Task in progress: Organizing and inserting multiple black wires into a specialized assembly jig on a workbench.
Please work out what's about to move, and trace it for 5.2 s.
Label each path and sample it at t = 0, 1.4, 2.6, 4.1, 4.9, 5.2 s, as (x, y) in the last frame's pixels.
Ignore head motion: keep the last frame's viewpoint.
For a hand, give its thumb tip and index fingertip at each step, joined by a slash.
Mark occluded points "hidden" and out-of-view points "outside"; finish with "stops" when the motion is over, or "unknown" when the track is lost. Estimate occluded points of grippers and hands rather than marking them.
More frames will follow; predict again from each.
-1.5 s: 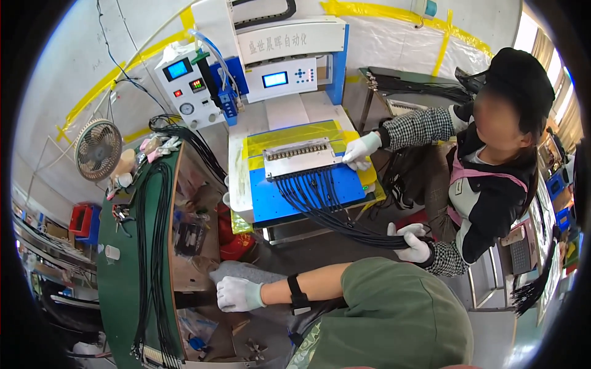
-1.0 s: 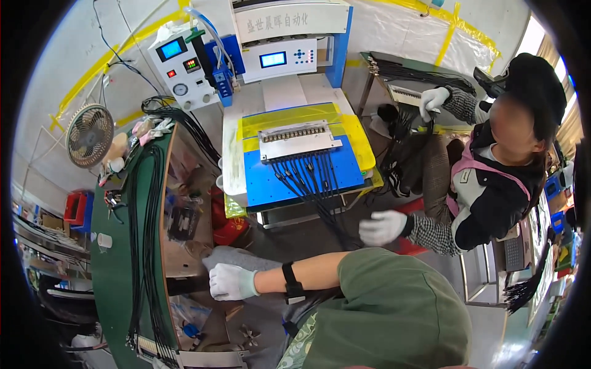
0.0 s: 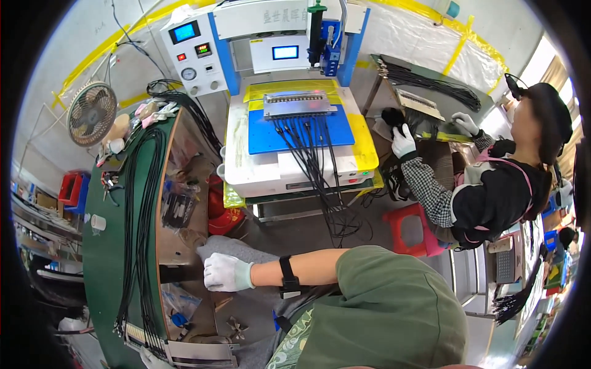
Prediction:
black cable with metal plug: hidden (136, 337) (136, 330) (140, 326) stops
black cable with metal plug: hidden hidden hidden (126, 297) (136, 333) (131, 322)
left hand: (142, 347)/(143, 346) (143, 349)/(148, 356) (146, 353)/(147, 353) (157, 334)/(149, 330) (139, 341)/(140, 344) (143, 349)/(142, 351)
right hand: (213, 289)/(216, 285) (147, 337)/(143, 332) (141, 321)/(139, 319) (127, 296)/(126, 294) (140, 333)/(135, 331) (137, 320)/(131, 318)

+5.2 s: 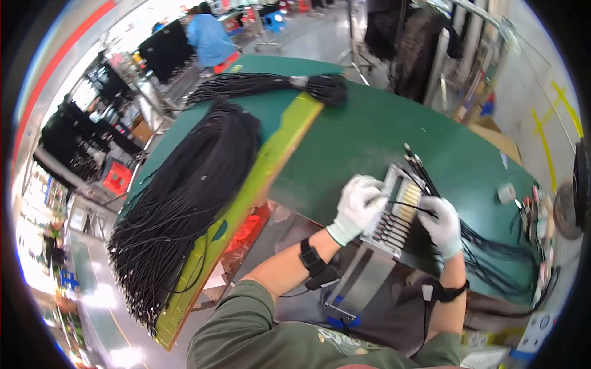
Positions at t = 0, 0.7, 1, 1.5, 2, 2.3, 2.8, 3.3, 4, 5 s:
black cable with metal plug: (417, 208) (408, 210) (409, 218) hidden hidden hidden hidden hidden hidden hidden
left hand: (383, 200)/(380, 196) (382, 204)/(382, 194) (389, 222)/(395, 209) (382, 191)/(387, 178) (384, 156)/(389, 147) (419, 145)/(425, 136) (440, 152)/(447, 144) (445, 159)/(453, 152) (459, 170)/(468, 163) (405, 175)/(413, 170)
right hand: (416, 215)/(419, 207) (409, 213)/(412, 210) (409, 213)/(415, 211) (407, 284)/(408, 281) (402, 330)/(401, 325) (402, 327)/(402, 322) (403, 340)/(401, 332) (402, 335)/(401, 327) (405, 336)/(403, 326) (393, 318)/(395, 313)

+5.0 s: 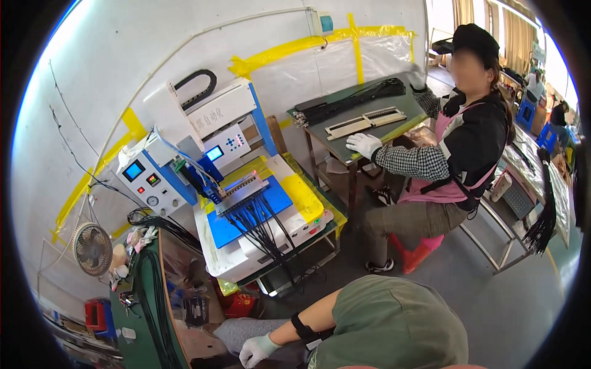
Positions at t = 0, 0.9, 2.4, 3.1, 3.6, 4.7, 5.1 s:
right hand: (249, 367)/(247, 367) outside outside outside outside outside outside

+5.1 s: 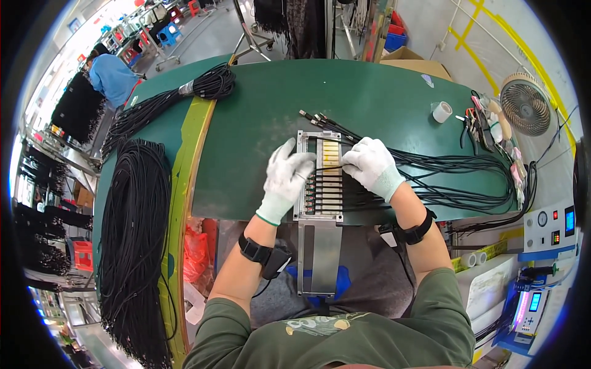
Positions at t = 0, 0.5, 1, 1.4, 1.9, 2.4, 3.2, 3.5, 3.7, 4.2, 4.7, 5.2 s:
black cable with metal plug: hidden (372, 141) (349, 141) (310, 171) (298, 174) (326, 161) (339, 166) (351, 173) stops
black cable with metal plug: hidden hidden hidden hidden hidden hidden hidden (364, 144) (368, 135) (342, 156) (339, 170) (344, 163)
left hand: (311, 163)/(308, 155) (327, 182)/(328, 166) (308, 158)/(303, 154) (315, 162)/(307, 162) (319, 163)/(315, 159) (294, 155)/(291, 156) (324, 170)/(321, 157) (329, 177)/(327, 165) (328, 176)/(328, 165) (331, 181)/(325, 173) (331, 176)/(322, 171) (305, 163)/(299, 166)
right hand: (346, 170)/(346, 164) (357, 142)/(364, 138) (364, 145)/(367, 142) (325, 171)/(328, 163) (325, 172)/(328, 164) (343, 163)/(344, 160) (346, 165)/(347, 160) (364, 149)/(367, 143) (369, 138)/(370, 135) (355, 157)/(354, 153) (348, 173)/(343, 167) (344, 173)/(345, 166)

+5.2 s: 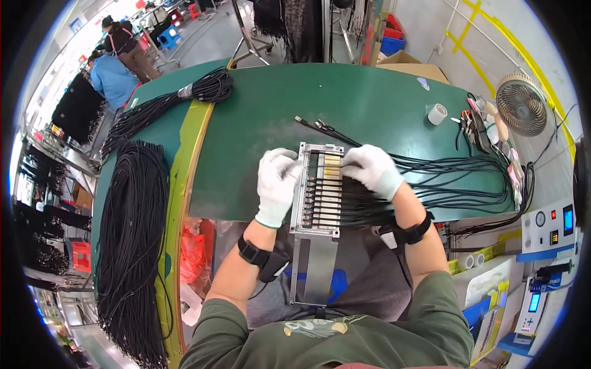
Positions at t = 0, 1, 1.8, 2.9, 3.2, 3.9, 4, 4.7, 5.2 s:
black cable with metal plug: (340, 166) (349, 169) hidden hidden (347, 176) stops
black cable with metal plug: hidden hidden (351, 149) (348, 163) (342, 165) (348, 161) (346, 162) (347, 171) (347, 171)
left hand: (302, 166)/(296, 169) (294, 165)/(294, 160) (329, 188)/(328, 176) (311, 167)/(307, 163) (301, 161)/(296, 157) (299, 163)/(297, 158) (298, 163)/(297, 158) (330, 184)/(330, 167) (310, 156)/(307, 153)
right hand: (340, 176)/(341, 169) (359, 168)/(360, 167) (351, 161)/(356, 158) (355, 170)/(357, 163) (349, 170)/(351, 164) (356, 164)/(356, 159) (354, 164)/(354, 161) (356, 144)/(359, 140) (364, 154)/(364, 149)

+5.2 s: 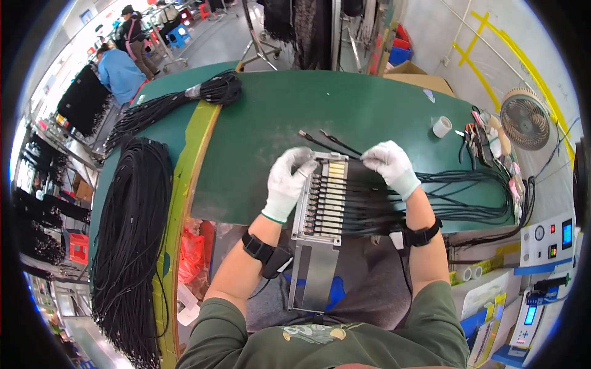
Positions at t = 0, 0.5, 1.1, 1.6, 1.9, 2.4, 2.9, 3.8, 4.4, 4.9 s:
black cable with metal plug: (356, 160) (347, 171) stops
black cable with metal plug: (347, 148) (347, 148) (347, 148) (347, 148) (352, 151) (355, 161) (337, 172) (347, 165) (349, 170) (349, 170)
black cable with metal plug: (328, 148) (328, 148) (328, 148) (328, 148) (328, 148) (328, 148) (328, 148) (328, 148) (342, 150) (349, 161)
left hand: (315, 163)/(312, 160) (316, 171)/(310, 168) (302, 162)/(299, 159) (306, 166)/(304, 161) (335, 187)/(334, 169) (320, 166)/(314, 155) (326, 172)/(322, 169) (307, 164)/(305, 157) (334, 181)/(334, 166) (307, 155)/(306, 151)
right hand: (368, 164)/(368, 159) (352, 179)/(353, 171) (350, 170)/(355, 169) (350, 173)/(354, 173) (348, 165)/(354, 164) (368, 163)/(368, 160) (342, 181)/(343, 171) (348, 166)/(352, 165) (357, 155)/(356, 151) (362, 165)/(360, 159)

